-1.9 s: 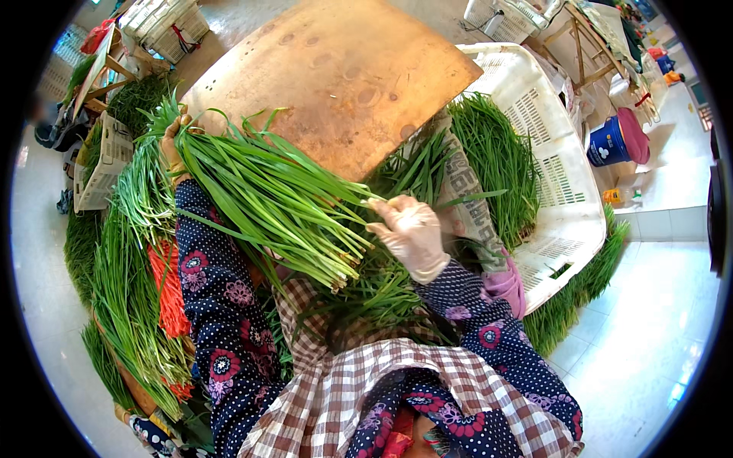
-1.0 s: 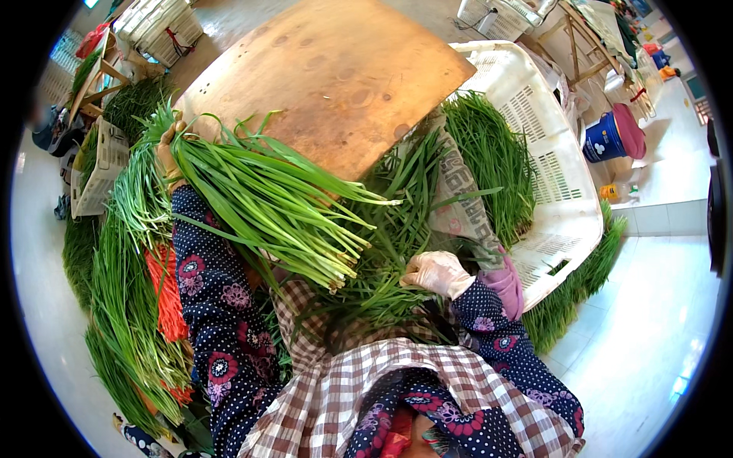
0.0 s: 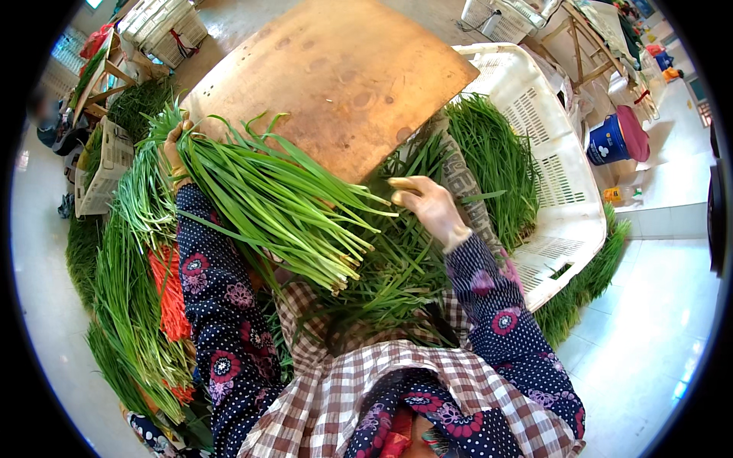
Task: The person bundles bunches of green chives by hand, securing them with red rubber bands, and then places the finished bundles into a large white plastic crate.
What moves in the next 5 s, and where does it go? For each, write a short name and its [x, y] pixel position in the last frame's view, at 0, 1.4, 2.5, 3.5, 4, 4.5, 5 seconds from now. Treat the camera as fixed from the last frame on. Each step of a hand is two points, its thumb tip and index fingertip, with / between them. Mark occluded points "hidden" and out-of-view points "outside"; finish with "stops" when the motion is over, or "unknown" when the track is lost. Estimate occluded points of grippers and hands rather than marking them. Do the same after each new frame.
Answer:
bunch of green chives: [273, 206] [280, 193] [274, 194] [288, 205] [268, 197] [264, 193] [266, 191]
left hand: [180, 124]/[186, 113] [151, 236]/[167, 225] [303, 241]/[317, 240] [295, 241]/[311, 237] [291, 246]/[309, 236] [289, 242]/[303, 242] [290, 238]/[311, 233]
right hand: [399, 198]/[397, 185] [355, 229]/[356, 217] [339, 235]/[344, 219] [320, 231]/[332, 221] [313, 224]/[321, 230] [294, 244]/[306, 244] [305, 240]/[312, 239]

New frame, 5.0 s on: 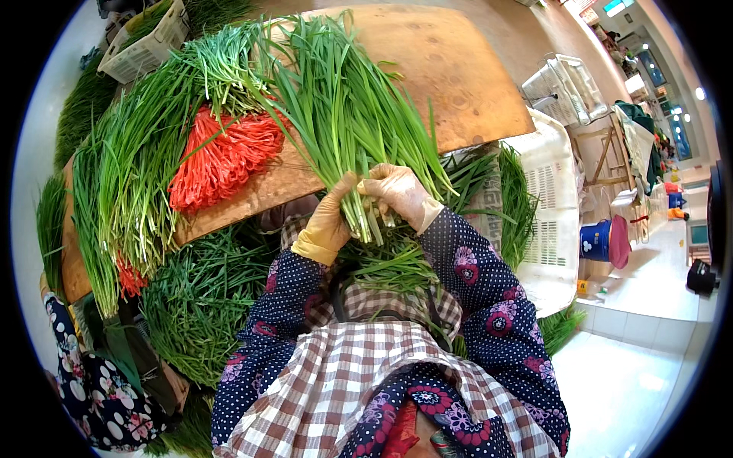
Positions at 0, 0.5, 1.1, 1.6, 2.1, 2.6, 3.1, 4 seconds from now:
left hand: [350, 175]/[370, 181] [352, 183]/[360, 183] [354, 182]/[363, 185] [343, 188]/[361, 192] [351, 182]/[366, 182] [351, 179]/[368, 168] [351, 186]/[367, 180] [358, 186]/[360, 176]
right hand: [362, 184]/[366, 187] [408, 175]/[403, 176] [378, 188]/[381, 190] [376, 185]/[379, 191] [376, 182]/[380, 186] [390, 174]/[387, 179] [418, 159]/[412, 164] [365, 198]/[380, 194]

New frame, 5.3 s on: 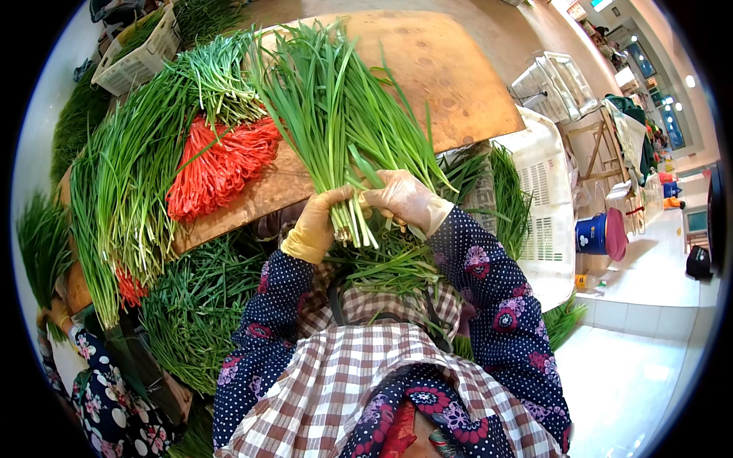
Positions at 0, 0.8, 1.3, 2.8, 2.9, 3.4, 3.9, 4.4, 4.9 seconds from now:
bunch of green chives: [338, 128] [343, 127] [337, 129] [353, 123] [346, 119] [346, 119] [341, 119] [354, 126] [352, 124]
left hand: [346, 188]/[357, 188] [350, 180]/[359, 175] [347, 182]/[355, 177] [332, 174]/[356, 167] [294, 162]/[329, 153] [285, 169]/[307, 164] [296, 170]/[319, 161] [310, 179]/[330, 172] [367, 195]/[370, 189]
right hand: [361, 194]/[361, 194] [349, 225]/[360, 212] [377, 192]/[377, 203] [402, 283]/[398, 291] [411, 285]/[411, 294] [410, 204]/[414, 200] [430, 249]/[435, 221] [379, 267]/[374, 246] [416, 213]/[408, 202]

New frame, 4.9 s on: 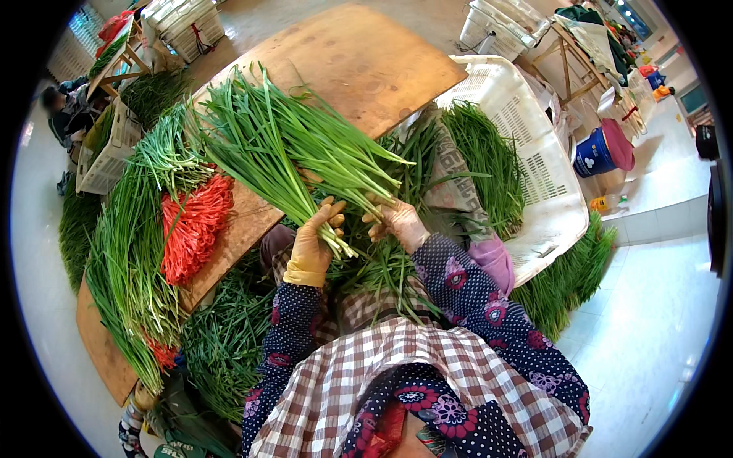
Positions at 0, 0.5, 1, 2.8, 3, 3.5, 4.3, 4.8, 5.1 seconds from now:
left hand: [324, 208]/[330, 199] [333, 197]/[338, 196] [336, 188]/[343, 179] [332, 194]/[348, 182] [335, 193]/[351, 185] [328, 190]/[338, 181] [326, 191]/[338, 185] [326, 194]/[345, 181] [331, 192]/[347, 189]
right hand: [380, 205]/[372, 197] [397, 158]/[395, 151] [362, 193]/[358, 185] [356, 191]/[361, 196] [355, 194]/[360, 197] [390, 223]/[399, 233] [398, 192]/[399, 188] [363, 193]/[366, 207] [360, 204]/[366, 218]

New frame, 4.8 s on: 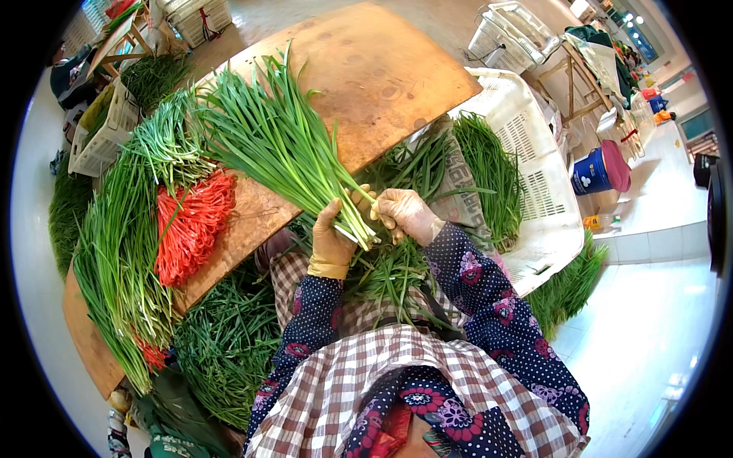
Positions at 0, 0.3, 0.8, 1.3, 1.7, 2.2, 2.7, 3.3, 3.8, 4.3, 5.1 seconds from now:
left hand: [335, 200]/[355, 188] [340, 198]/[356, 196] [333, 196]/[349, 187] [339, 198]/[356, 192] [346, 201]/[346, 186] [341, 203]/[344, 187] [342, 200]/[346, 192] [342, 192]/[348, 191] [329, 193]/[345, 178] [321, 198]/[344, 176] [323, 189]/[345, 176]
right hand: [374, 201]/[375, 216] [370, 213]/[375, 228] [377, 224]/[379, 212] [378, 216]/[373, 223] [366, 217]/[368, 216] [368, 210]/[369, 219] [439, 206]/[434, 215] [386, 239]/[392, 240] [417, 234]/[408, 227] [387, 202]/[382, 178] [374, 204]/[379, 166]

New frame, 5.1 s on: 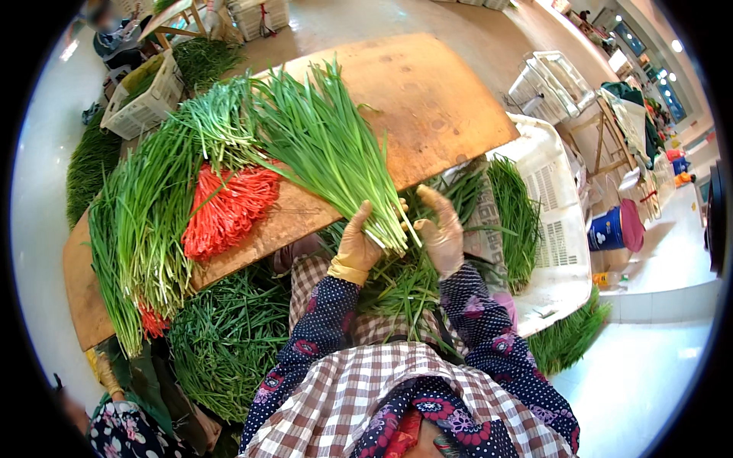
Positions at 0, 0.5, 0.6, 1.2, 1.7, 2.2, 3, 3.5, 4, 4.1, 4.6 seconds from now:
bunch of green chives: [334, 155] [337, 154] [343, 163] [364, 191] [367, 196] [371, 40] [387, 37] [345, 50] [363, 116] [345, 136] [189, 226]
left hand: [368, 200]/[388, 193] [378, 219]/[389, 216] [382, 231]/[392, 228] [386, 260]/[398, 259] [378, 224]/[374, 211] [382, 61]/[371, 32] [394, 66]/[388, 52] [360, 43]/[357, 26] [363, 97]/[375, 90] [349, 104]/[358, 97] [165, 207]/[188, 172]
right hand: [415, 223]/[424, 190] [403, 203]/[408, 184] [396, 208]/[381, 203] [379, 254]/[369, 252] [374, 251]/[385, 220] [360, 104]/[382, 52] [370, 77]/[388, 48] [328, 69]/[344, 34] [349, 122]/[351, 110] [341, 149]/[348, 136] [294, 119]/[282, 109]

